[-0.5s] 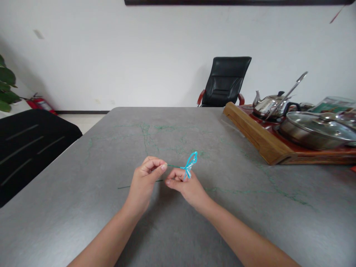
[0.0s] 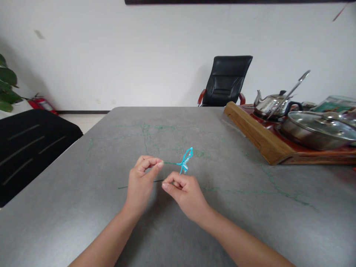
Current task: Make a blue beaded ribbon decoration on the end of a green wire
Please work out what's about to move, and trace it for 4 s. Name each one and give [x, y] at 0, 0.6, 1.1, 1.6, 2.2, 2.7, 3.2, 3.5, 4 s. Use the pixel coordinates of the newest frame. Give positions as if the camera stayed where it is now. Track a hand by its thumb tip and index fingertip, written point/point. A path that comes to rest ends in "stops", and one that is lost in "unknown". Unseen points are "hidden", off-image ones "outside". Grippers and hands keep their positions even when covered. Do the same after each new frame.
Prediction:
blue beaded ribbon flower on green wire stem: [184, 162] [184, 165] [195, 190] [177, 178] [163, 148] [188, 162] [188, 159] [189, 159] [184, 160]
left hand: [161, 163]/[162, 164] [162, 165]/[164, 166] [173, 174]/[177, 178] [168, 169]/[165, 168] [152, 158]/[151, 155] [169, 165]/[168, 168] [172, 169]/[174, 173] [171, 167]/[173, 172] [165, 164]/[166, 167]
right hand: [164, 185]/[167, 192] [171, 181]/[167, 188] [186, 162]/[187, 166] [182, 171]/[185, 175] [220, 171]/[220, 176] [167, 166]/[171, 161] [175, 166]/[176, 167] [174, 167]/[172, 166] [168, 176]/[165, 183]

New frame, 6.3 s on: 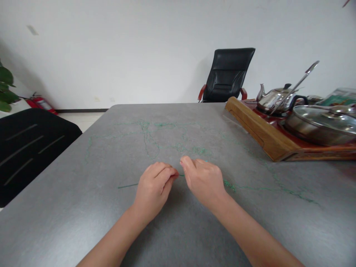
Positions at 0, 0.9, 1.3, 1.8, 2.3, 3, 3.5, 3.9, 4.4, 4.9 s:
blue beaded ribbon flower on green wire stem: hidden [201, 189] [207, 190] [183, 153] [186, 157] [202, 193] [187, 160] [183, 156] [193, 176] [201, 183]
left hand: [174, 174]/[178, 177] [179, 179]/[178, 187] [179, 181]/[177, 187] [163, 162]/[162, 166] [165, 166]/[167, 169] [177, 177]/[177, 182] [163, 161]/[163, 166] [161, 161]/[162, 166] [171, 172]/[176, 175] [173, 173]/[174, 179]
right hand: [186, 163]/[186, 169] [188, 166]/[189, 171] [184, 171]/[186, 173] [167, 181]/[171, 186] [179, 174]/[175, 179] [188, 161]/[189, 165] [169, 179]/[170, 184] [168, 182]/[166, 191] [189, 161]/[186, 166] [184, 163]/[186, 167]

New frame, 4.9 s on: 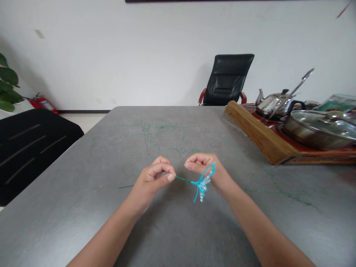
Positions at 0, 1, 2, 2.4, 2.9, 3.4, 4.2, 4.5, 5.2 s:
blue beaded ribbon flower on green wire stem: [201, 184] [186, 159] [194, 167] [187, 158] [189, 158] [198, 187] [188, 160] [187, 160] [193, 180]
left hand: [173, 174]/[174, 179] [164, 165]/[167, 167] [170, 168]/[169, 173] [163, 163]/[164, 167] [166, 166]/[169, 167] [176, 175]/[179, 180] [166, 164]/[166, 168] [163, 163]/[165, 166] [173, 173]/[178, 176]
right hand: [185, 164]/[186, 168] [178, 177]/[174, 184] [177, 171]/[181, 175] [167, 182]/[168, 190] [183, 171]/[177, 177] [191, 161]/[188, 166] [172, 177]/[175, 182] [167, 183]/[167, 191] [188, 164]/[186, 169]

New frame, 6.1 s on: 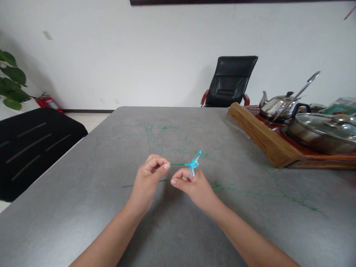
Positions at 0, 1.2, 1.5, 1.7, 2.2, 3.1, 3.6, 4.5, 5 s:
blue beaded ribbon flower on green wire stem: [193, 164] [206, 195] [204, 182] [199, 169] [189, 160] [207, 190] [192, 163] [206, 198] [186, 165]
left hand: [169, 164]/[169, 168] [182, 177]/[184, 183] [178, 174]/[177, 179] [173, 168]/[172, 173] [167, 164]/[168, 167] [181, 177]/[180, 180] [167, 164]/[168, 168] [182, 178]/[185, 183] [170, 163]/[167, 163]
right hand: [172, 181]/[175, 186] [192, 162]/[191, 166] [185, 166]/[187, 169] [176, 174]/[181, 178] [172, 183]/[174, 192] [189, 165]/[191, 169] [167, 187]/[172, 193] [193, 161]/[193, 166] [181, 170]/[186, 178]

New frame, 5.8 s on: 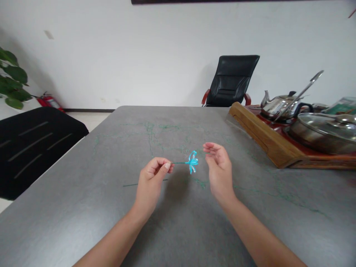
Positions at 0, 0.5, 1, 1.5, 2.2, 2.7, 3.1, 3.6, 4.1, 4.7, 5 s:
blue beaded ribbon flower on green wire stem: [191, 162] [195, 178] [197, 176] [198, 176] [195, 178] [192, 169] [190, 162] [187, 154] [191, 159] [188, 174] [203, 198]
left hand: [170, 164]/[172, 167] [177, 168]/[179, 174] [181, 172]/[182, 176] [182, 176]/[185, 182] [175, 170]/[178, 172] [177, 170]/[179, 174] [178, 171]/[178, 178] [170, 165]/[171, 169] [172, 166]/[172, 172] [171, 169]/[177, 169] [178, 176]/[183, 181]
right hand: [208, 155]/[205, 146] [183, 171]/[181, 175] [185, 169]/[181, 171] [187, 168]/[184, 172] [184, 172]/[179, 177] [185, 171]/[181, 176] [183, 170]/[180, 175] [176, 176]/[176, 166] [179, 178]/[175, 184] [189, 168]/[185, 172] [196, 160]/[196, 163]

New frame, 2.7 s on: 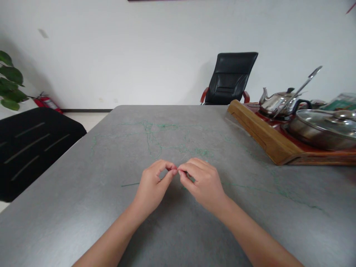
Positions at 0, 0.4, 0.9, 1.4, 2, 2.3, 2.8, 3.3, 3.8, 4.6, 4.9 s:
blue beaded ribbon flower on green wire stem: [190, 168] [188, 161] [185, 153] [189, 157] [186, 173] [201, 196] [191, 159] [186, 157] [200, 188] [189, 159] [186, 156]
left hand: [175, 169]/[177, 173] [176, 170]/[176, 177] [168, 164]/[168, 168] [170, 165]/[170, 171] [169, 168]/[175, 168] [176, 175]/[181, 180] [168, 163]/[168, 169] [163, 163]/[166, 166] [174, 174]/[181, 178] [165, 161]/[166, 165] [162, 160]/[164, 163]
right hand: [182, 170]/[179, 175] [181, 169]/[178, 174] [174, 175]/[173, 165] [176, 177]/[173, 183] [186, 166]/[183, 171] [194, 159]/[193, 162] [177, 172]/[178, 177] [176, 178]/[175, 185] [193, 159]/[192, 164] [171, 178]/[172, 183] [170, 181]/[170, 189]

